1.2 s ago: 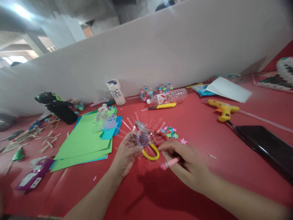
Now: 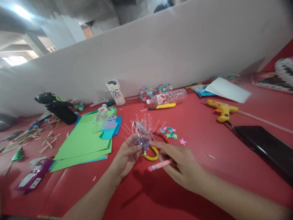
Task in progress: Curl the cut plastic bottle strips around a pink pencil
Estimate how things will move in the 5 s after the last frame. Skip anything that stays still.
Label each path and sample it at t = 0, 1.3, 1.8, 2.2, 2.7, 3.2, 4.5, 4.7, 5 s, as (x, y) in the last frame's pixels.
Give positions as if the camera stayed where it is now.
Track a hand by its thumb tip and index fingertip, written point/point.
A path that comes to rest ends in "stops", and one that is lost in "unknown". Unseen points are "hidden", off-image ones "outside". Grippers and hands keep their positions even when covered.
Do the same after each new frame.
clear plastic bottle top cut into strips: (144, 141) (145, 142) (146, 142) (147, 143) (151, 147) (149, 147) (140, 140) (141, 139) (146, 142)
pink pencil: (161, 164) (157, 176) (157, 178) (159, 170) (155, 166) (155, 170) (182, 171) (188, 134) (190, 129)
left hand: (143, 147)/(140, 137) (144, 147)/(143, 138) (145, 147)/(144, 139) (146, 149)/(146, 140) (152, 153)/(152, 144) (152, 156)/(151, 144) (142, 147)/(137, 136) (142, 146)/(138, 135) (145, 148)/(144, 138)
right hand: (165, 159)/(150, 145) (162, 165)/(147, 153) (160, 167)/(147, 153) (162, 162)/(150, 149) (163, 154)/(157, 153) (163, 154)/(155, 155) (169, 152)/(161, 155) (171, 134)/(167, 135) (171, 131)/(170, 132)

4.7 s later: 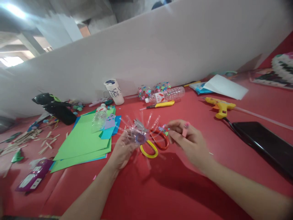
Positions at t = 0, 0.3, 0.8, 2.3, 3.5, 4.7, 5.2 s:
clear plastic bottle top cut into strips: (140, 137) (145, 140) (145, 141) (146, 145) stops
pink pencil: (185, 131) (187, 126) (158, 126) (149, 139) (157, 128) (147, 151) (150, 147)
left hand: (141, 144)/(137, 134) (144, 146)/(143, 137) (145, 148)/(144, 138) (130, 146)/(132, 146) (143, 152)/(143, 145) (147, 156)/(153, 158) (149, 157)/(154, 157)
right hand: (170, 132)/(166, 132) (169, 129)/(168, 130) (154, 135)/(154, 138) (149, 148)/(155, 151) (161, 132)/(159, 135) (161, 153)/(154, 154) (160, 153)/(156, 153)

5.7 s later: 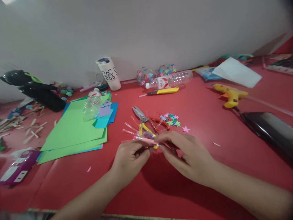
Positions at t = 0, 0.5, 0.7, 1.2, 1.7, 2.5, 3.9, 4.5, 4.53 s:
pink pencil: (151, 142) (151, 144) (151, 146) (156, 147) hidden hidden (152, 146) (152, 139) (152, 139)
left hand: (149, 148)/(154, 150) (154, 149)/(153, 152) (153, 149)/(153, 148) (150, 154)/(155, 147) (149, 151)/(153, 146) (148, 148)/(151, 143) (149, 147)/(153, 141) (139, 137)/(135, 133) (138, 137)/(135, 133)
right hand: (164, 146)/(156, 145) (158, 148)/(156, 147) (159, 148)/(158, 150) (162, 149)/(160, 152) (159, 150)/(162, 153) (159, 149)/(156, 151) (156, 146)/(157, 150) (156, 140)/(157, 144) (156, 139)/(157, 144)

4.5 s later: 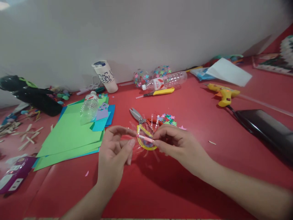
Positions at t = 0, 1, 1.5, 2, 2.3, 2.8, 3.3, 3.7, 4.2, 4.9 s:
clear plastic bottle top cut into strips: (147, 141) (144, 137) (145, 137) (144, 136) (145, 136) (145, 133) stops
left hand: (135, 139)/(132, 135) (153, 147)/(151, 146) (153, 146)/(151, 145) (151, 146)/(151, 144) (151, 145)/(151, 144) (152, 144)/(152, 143) stops

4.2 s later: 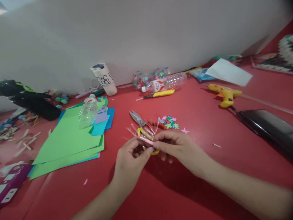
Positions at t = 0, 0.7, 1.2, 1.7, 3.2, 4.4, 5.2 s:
clear plastic bottle top cut into strips: (147, 134) (148, 137) (148, 135) (147, 136) (150, 133) (150, 139) (149, 142)
pink pencil: (149, 142) (149, 142) (148, 142) (149, 143) (153, 144) (150, 143) (151, 147)
right hand: (153, 143)/(153, 147) (153, 143)/(153, 147) (153, 142)/(152, 149) (153, 144)/(153, 151) (158, 145)/(155, 148) (157, 142)/(157, 149) (157, 146)/(159, 153)

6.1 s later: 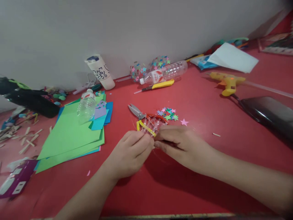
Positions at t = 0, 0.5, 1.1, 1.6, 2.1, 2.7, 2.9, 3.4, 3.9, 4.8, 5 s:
clear plastic bottle top cut into strips: (150, 130) (150, 130) (149, 132) (149, 134) (150, 135) (150, 136) (149, 135) (151, 136) (149, 136) (147, 136) (146, 134)
pink pencil: hidden hidden hidden hidden hidden hidden hidden (153, 136) (175, 145) (171, 140) (177, 134)
left hand: (151, 148)/(155, 144) (151, 148)/(153, 145) (151, 149)/(151, 149) (150, 149)/(152, 148) (151, 150)/(152, 149) (151, 151)/(152, 150) (151, 148)/(152, 149) (144, 139)/(138, 118) (142, 136)/(144, 123) (143, 138)/(139, 118) (141, 133)/(137, 116)
right hand: (158, 141)/(158, 150) (155, 142)/(157, 148) (155, 145)/(158, 149) (155, 145)/(157, 150) (155, 146)/(159, 150) (155, 147)/(159, 152) (155, 144)/(158, 149) (159, 136)/(156, 139) (162, 138)/(158, 129) (160, 137)/(155, 141) (162, 132)/(158, 135)

